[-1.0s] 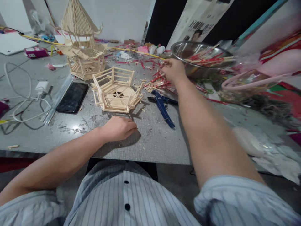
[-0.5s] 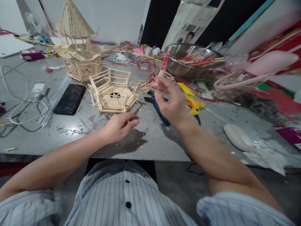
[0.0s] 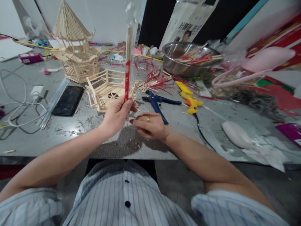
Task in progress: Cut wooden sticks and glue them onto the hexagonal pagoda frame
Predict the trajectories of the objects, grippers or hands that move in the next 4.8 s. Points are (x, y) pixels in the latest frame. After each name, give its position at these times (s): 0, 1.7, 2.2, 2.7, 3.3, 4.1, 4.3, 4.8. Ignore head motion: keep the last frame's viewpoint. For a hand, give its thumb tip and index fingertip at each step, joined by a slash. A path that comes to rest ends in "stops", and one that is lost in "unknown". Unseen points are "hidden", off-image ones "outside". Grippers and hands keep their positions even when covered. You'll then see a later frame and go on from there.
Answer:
red and clear chopstick wrapper: (128, 69) (148, 110) (147, 109) (143, 157) hidden hidden hidden hidden
wooden chopstick: (128, 66) (161, 101) (196, 82) (162, 93) (150, 106) (159, 92) (144, 86) (145, 96)
wooden chopstick: (129, 66) (162, 102) (196, 83) (162, 94) (151, 106) (151, 94) (151, 91) (151, 84)
left hand: (132, 99)/(133, 109) (138, 118)/(135, 127) (136, 120)/(140, 114) (148, 152)/(152, 157) (135, 121)/(137, 119) (127, 104)/(127, 104) (118, 95)/(119, 97) (122, 100)/(122, 101)
right hand: (138, 125)/(129, 125) (185, 80)/(176, 91) (230, 87)/(217, 89) (191, 77)/(181, 90) (163, 86)/(159, 96) (189, 86)/(179, 88) (196, 85)/(185, 88) (166, 91)/(167, 84)

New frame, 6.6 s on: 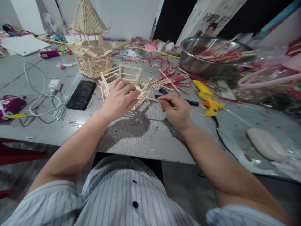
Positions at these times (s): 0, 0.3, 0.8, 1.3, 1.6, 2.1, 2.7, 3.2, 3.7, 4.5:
blue pipe cutter: (164, 93) (164, 93) (164, 93) (164, 93) (164, 93) (164, 93) (164, 93) (164, 93) (164, 93) (211, 74)
wooden chopstick: (148, 98) (148, 98) (148, 97) (148, 97) (148, 97) (147, 97) (147, 96) (147, 96) (160, 92) (164, 91)
right hand: (159, 101)/(156, 101) (160, 100)/(156, 101) (160, 99)/(156, 100) (160, 100)/(157, 100) (160, 100)/(157, 100) (160, 99)/(156, 100) (160, 99)/(156, 99) (160, 99)/(156, 99) (184, 85)/(182, 90) (189, 84)/(196, 86)

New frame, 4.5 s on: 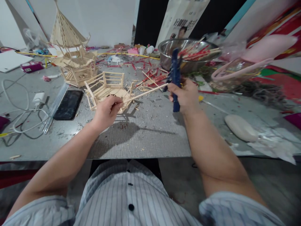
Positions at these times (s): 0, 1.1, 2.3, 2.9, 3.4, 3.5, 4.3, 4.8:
blue pipe cutter: (175, 77) (168, 79) (165, 85) (141, 103) (136, 107) stops
wooden chopstick: (143, 94) (153, 117) (158, 109) (141, 86) (145, 92) stops
left hand: (120, 104)/(121, 105) (129, 118)/(128, 121) (134, 116)/(132, 119) (127, 103)/(120, 108) (126, 106)/(123, 112) (126, 107)/(122, 113) (129, 109)/(121, 111) (128, 108)/(120, 110)
right hand: (166, 85)/(173, 86) (172, 99)/(173, 100) (156, 100)/(149, 93) (145, 113)/(140, 98) (141, 116)/(135, 102) (141, 117)/(135, 102) (140, 117)/(135, 104) (141, 117)/(135, 105)

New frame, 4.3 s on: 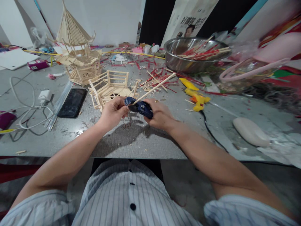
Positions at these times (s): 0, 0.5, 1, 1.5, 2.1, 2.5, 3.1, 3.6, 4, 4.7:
blue pipe cutter: (140, 107) (140, 107) (142, 105) (142, 107) (142, 107) (142, 107) (142, 106) (158, 94) (161, 99) (161, 99)
wooden chopstick: (151, 90) (151, 89) (153, 85) (155, 89) (154, 88) (154, 88) (155, 91) (147, 86) (145, 98) (140, 113)
left hand: (134, 108)/(125, 109) (132, 107)/(124, 109) (132, 106)/(126, 110) (134, 106)/(126, 114) (136, 107)/(128, 114) (136, 107)/(125, 114) (137, 108)/(133, 114) (132, 104)/(131, 110) (132, 110)/(131, 116) (135, 115)/(133, 122)
right hand: (144, 116)/(139, 103) (144, 117)/(139, 104) (146, 116)/(142, 106) (144, 116)/(139, 104) (144, 116)/(139, 104) (145, 117)/(140, 106) (146, 115)/(138, 100) (153, 102)/(164, 92) (153, 99)/(153, 98) (138, 116)/(144, 111)

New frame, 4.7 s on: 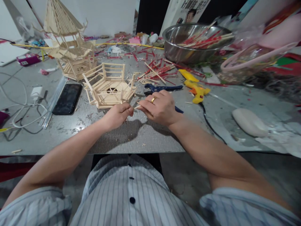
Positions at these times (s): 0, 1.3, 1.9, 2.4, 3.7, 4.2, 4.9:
wooden chopstick: (137, 108) (132, 114) (128, 114) (136, 108) (109, 92) (110, 93) (115, 92)
wooden chopstick offcut: hidden (165, 81) (177, 79) (169, 84) stops
left hand: (132, 109)/(130, 117) (136, 117)/(134, 120) (132, 112)/(136, 109) (134, 112)/(134, 114) (102, 95)/(99, 93) (101, 93)/(98, 93) (107, 93)/(111, 94)
right hand: (135, 110)/(141, 106) (164, 80)/(161, 81) (158, 91)/(163, 92) (138, 110)/(135, 107) (121, 92)/(121, 92) (119, 93)/(120, 93) (117, 94)/(119, 93)

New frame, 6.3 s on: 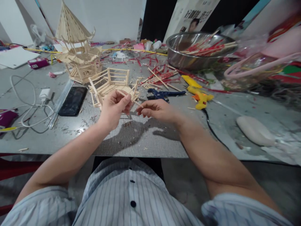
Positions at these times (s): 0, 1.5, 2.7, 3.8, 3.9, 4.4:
blue pipe cutter: (161, 95) hidden (168, 76) (140, 103) stops
wooden chopstick: (131, 100) (136, 116) (135, 105) (126, 104) stops
left hand: (134, 94)/(126, 100) (136, 117)/(134, 120) (136, 108)/(134, 111) (129, 104)/(127, 110) stops

